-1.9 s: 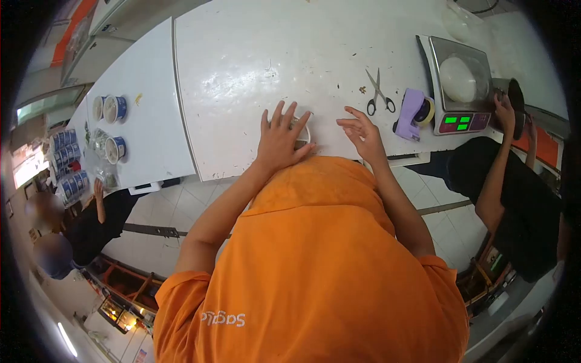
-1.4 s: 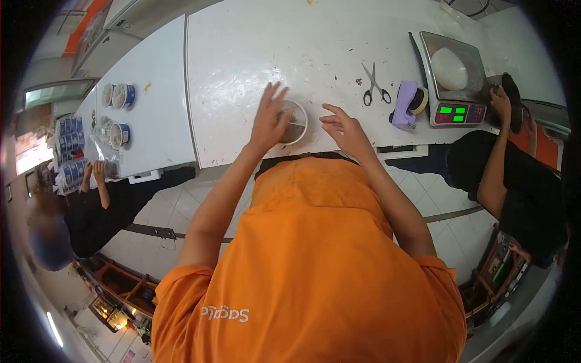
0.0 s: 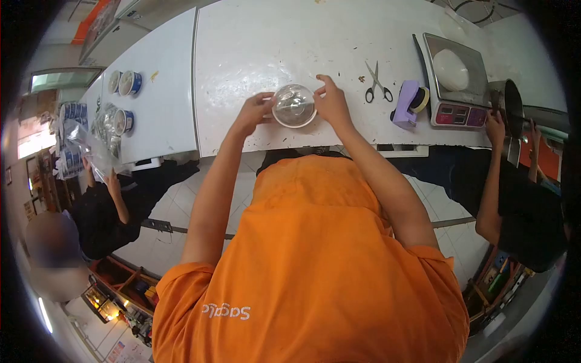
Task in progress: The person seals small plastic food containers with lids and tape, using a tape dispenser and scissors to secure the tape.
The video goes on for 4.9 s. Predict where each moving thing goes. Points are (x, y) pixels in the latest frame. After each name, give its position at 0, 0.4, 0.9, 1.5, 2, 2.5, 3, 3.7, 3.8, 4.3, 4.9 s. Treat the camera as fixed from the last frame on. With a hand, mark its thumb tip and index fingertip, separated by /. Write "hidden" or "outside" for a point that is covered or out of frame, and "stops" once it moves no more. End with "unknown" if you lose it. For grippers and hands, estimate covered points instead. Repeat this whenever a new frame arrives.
small round food container with clear lid: (294, 106) (299, 104) (303, 107) (309, 114) (312, 113) (312, 114) (299, 106) (303, 108) stops
left hand: (276, 98)/(275, 96) (307, 119)/(291, 90) (312, 121)/(302, 84) (322, 139)/(308, 94) (325, 132)/(325, 99) (326, 128)/(321, 96) (304, 127)/(293, 87) (314, 131)/(285, 96) stops
right hand: (316, 95)/(318, 78) (297, 118)/(301, 81) (301, 130)/(306, 86) (400, 121)/(413, 111) (415, 112)/(425, 110) (402, 128)/(422, 123) (374, 138)/(389, 121) (317, 124)/(329, 102) (316, 124)/(329, 102) (314, 121)/(325, 112) (316, 128)/(327, 106)

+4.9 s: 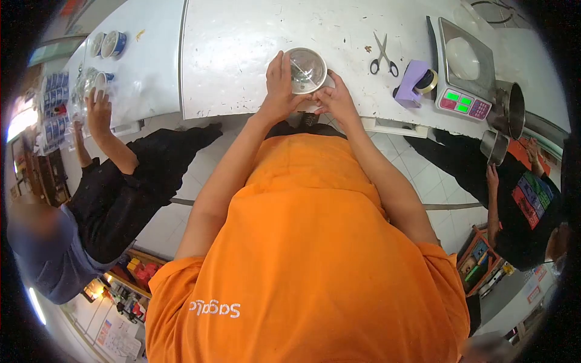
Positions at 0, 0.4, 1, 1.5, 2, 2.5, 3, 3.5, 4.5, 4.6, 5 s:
left hand: (312, 94)/(287, 54) (308, 90)/(290, 55) (309, 91)/(292, 56) (314, 92)/(296, 55) (314, 91)/(297, 56) (312, 92)/(310, 67) (297, 95)/(300, 91) (294, 95)/(300, 92) (298, 97)/(326, 56) (306, 95)/(322, 48) (298, 73)/(263, 55)
right hand: (315, 93)/(328, 72) (315, 91)/(331, 65) (321, 90)/(333, 63) (321, 92)/(337, 70) (321, 78)/(308, 79) (337, 67)/(339, 63) (418, 99)/(431, 98) (420, 99)/(433, 97) (401, 111)/(419, 109) (398, 114)/(416, 109) (382, 107)/(404, 94)

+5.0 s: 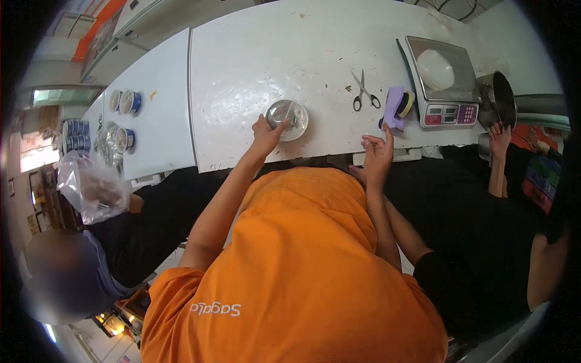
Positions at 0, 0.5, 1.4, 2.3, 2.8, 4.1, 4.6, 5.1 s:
left hand: (290, 124)/(259, 111) (295, 144)/(293, 118) (289, 145)/(290, 140) (288, 145)/(291, 139) (291, 144)/(292, 138) (296, 138)/(293, 135) (300, 139)/(296, 132) (303, 140)/(288, 107)
right hand: (366, 141)/(384, 124) (326, 134)/(345, 95) (301, 139)/(325, 106) (303, 142)/(315, 108) (299, 142)/(320, 108) (315, 133)/(320, 112) (315, 135)/(317, 115) (311, 131)/(310, 115)

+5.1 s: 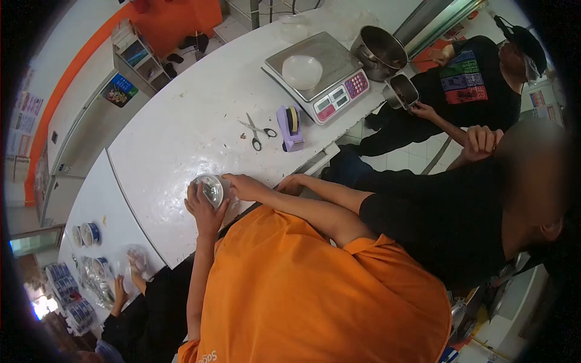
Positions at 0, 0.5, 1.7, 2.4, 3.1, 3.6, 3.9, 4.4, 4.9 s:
purple tape dispenser: (290, 128) (290, 128) (290, 128) (290, 128) (290, 128) (287, 126) (288, 127) (289, 135) (295, 140)
right hand: (231, 190)/(224, 177) (226, 185)/(218, 172) (225, 204)/(218, 177) (224, 197)/(215, 172) (284, 132)/(290, 125) (282, 139)/(310, 123) (290, 133)/(306, 123) (287, 149)/(304, 142) (281, 141)/(289, 145)

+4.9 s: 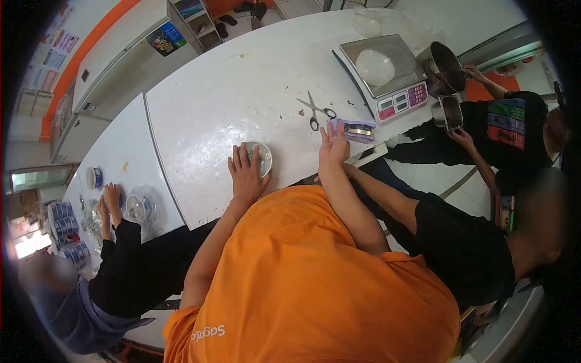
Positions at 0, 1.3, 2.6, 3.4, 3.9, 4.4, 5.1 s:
left hand: (268, 172)/(256, 147) (266, 177)/(258, 149) (262, 189)/(260, 182) (260, 190)/(257, 190) (256, 180)/(255, 179) stops
right hand: (343, 128)/(345, 133) (333, 127)/(351, 131) (264, 188)/(254, 156) (271, 189)/(276, 149) (266, 183)/(281, 153) (264, 183)/(279, 153) (263, 177)/(276, 149)

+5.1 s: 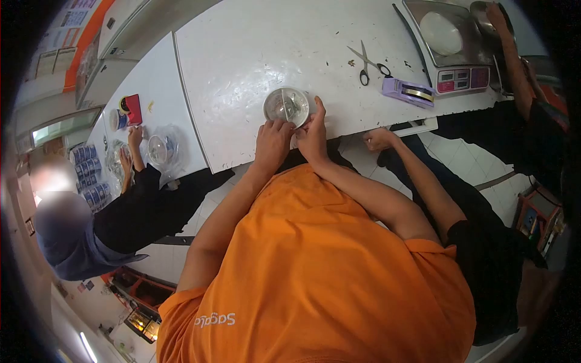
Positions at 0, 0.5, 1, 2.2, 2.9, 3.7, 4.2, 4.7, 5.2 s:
small round food container with clear lid: (286, 109) (285, 109) (285, 111) (276, 111) (233, 138) (195, 122) (161, 110) stops
left hand: (292, 132)/(293, 127) (293, 132)/(293, 127) (295, 132)/(291, 130) (249, 144)/(246, 131) (235, 130)/(239, 122) (195, 119)/(210, 115) (191, 102)/(202, 99) (73, 299)/(78, 301) outside
right hand: (298, 126)/(318, 98) (299, 125)/(312, 98) (306, 119)/(315, 94) (299, 103)/(297, 103) (260, 129)/(262, 132) (250, 127)/(255, 119) (261, 125)/(267, 116) (290, 156)/(292, 147) (328, 186)/(331, 176)

